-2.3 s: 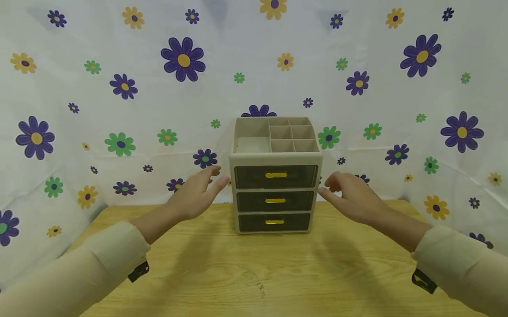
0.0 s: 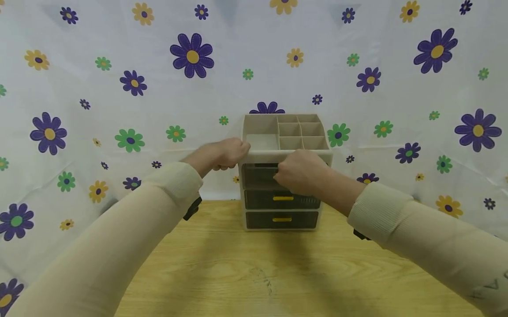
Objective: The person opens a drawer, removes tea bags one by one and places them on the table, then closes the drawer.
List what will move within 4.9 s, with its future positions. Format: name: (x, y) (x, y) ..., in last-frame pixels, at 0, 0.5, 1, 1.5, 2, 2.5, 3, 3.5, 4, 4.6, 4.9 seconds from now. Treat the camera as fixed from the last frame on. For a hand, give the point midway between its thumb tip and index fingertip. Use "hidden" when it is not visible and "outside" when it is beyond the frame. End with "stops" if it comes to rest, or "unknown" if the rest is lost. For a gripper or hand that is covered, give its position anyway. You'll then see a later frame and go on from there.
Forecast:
translucent drawer with gold handle: (278, 179) (279, 186) (279, 195) (281, 206) (285, 214) (290, 215) stops
right hand: (276, 179) (281, 186) (285, 193) (289, 205) (296, 212) (292, 186) (289, 188) (291, 195) (289, 195) (286, 191) (285, 183)

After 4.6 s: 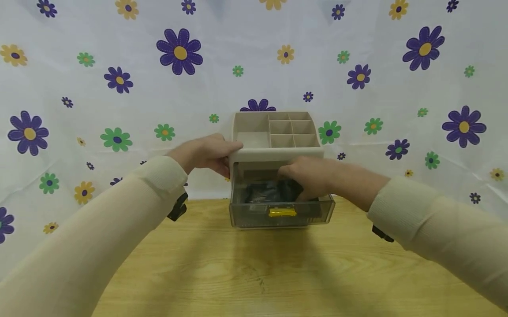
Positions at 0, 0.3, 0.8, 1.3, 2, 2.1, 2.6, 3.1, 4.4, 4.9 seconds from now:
black tea bag packet: (291, 189) (298, 185) (305, 179) (315, 157) (350, 142) (353, 143) (350, 186) (346, 202) (345, 209) (345, 209)
right hand: (277, 189) (276, 182) (285, 167) (299, 145) (337, 125) (342, 128) (346, 176) (344, 198) (337, 146) (284, 172)

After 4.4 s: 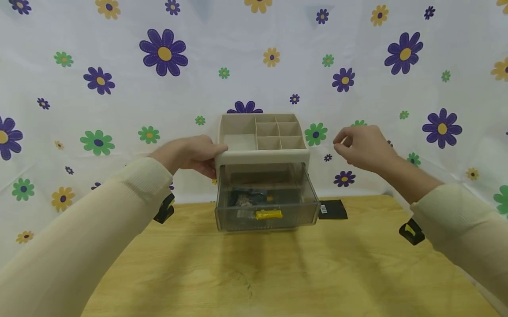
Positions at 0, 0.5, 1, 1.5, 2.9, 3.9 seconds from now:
black tea bag packet: (248, 198) (248, 198) (248, 198) (249, 191) (322, 126) (372, 185)
right hand: (323, 148) (271, 174) (240, 193) (240, 189) (318, 123) (365, 183)

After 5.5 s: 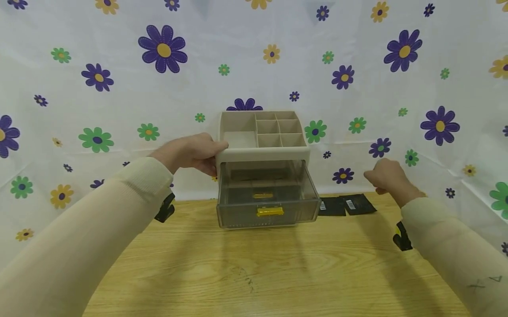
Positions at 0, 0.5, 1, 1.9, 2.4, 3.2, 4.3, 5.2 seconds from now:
translucent drawer with gold handle: (269, 213) (269, 213) (269, 213) (268, 213) (267, 210) (264, 191) (263, 182) (263, 171)
right hand: (355, 176) (335, 149) (288, 166) (262, 210) (259, 205) (256, 187) (254, 176) (260, 176)

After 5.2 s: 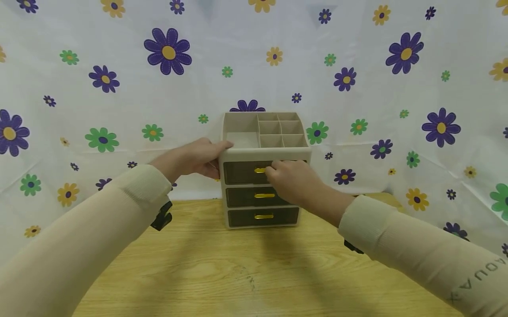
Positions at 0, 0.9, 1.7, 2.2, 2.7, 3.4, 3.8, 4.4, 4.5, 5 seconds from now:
translucent drawer with gold handle: (264, 196) (263, 196) (260, 204) (262, 222) (264, 237) (269, 236) stops
black tea bag packet: hidden hidden hidden hidden (271, 216) (266, 216) (268, 212) (293, 197) (299, 192) (335, 185)
left hand: (223, 153) (220, 172) (223, 169) stops
right hand: (262, 176) (263, 192) (264, 199) (262, 214) (263, 230) (262, 213) (264, 209) (285, 189) (293, 184) (328, 182)

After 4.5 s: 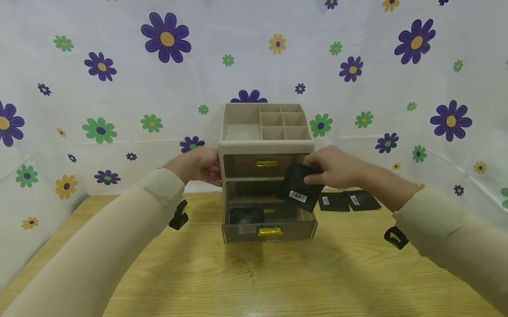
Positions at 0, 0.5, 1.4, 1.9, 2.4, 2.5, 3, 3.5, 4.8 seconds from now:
black tea bag packet: (302, 187) (339, 180) (341, 219) (339, 220) (336, 214) (335, 214) (334, 210) stops
right hand: (295, 179) (331, 177) (338, 216) (339, 221) (336, 214) (336, 214) (338, 200) (307, 175) (246, 209)

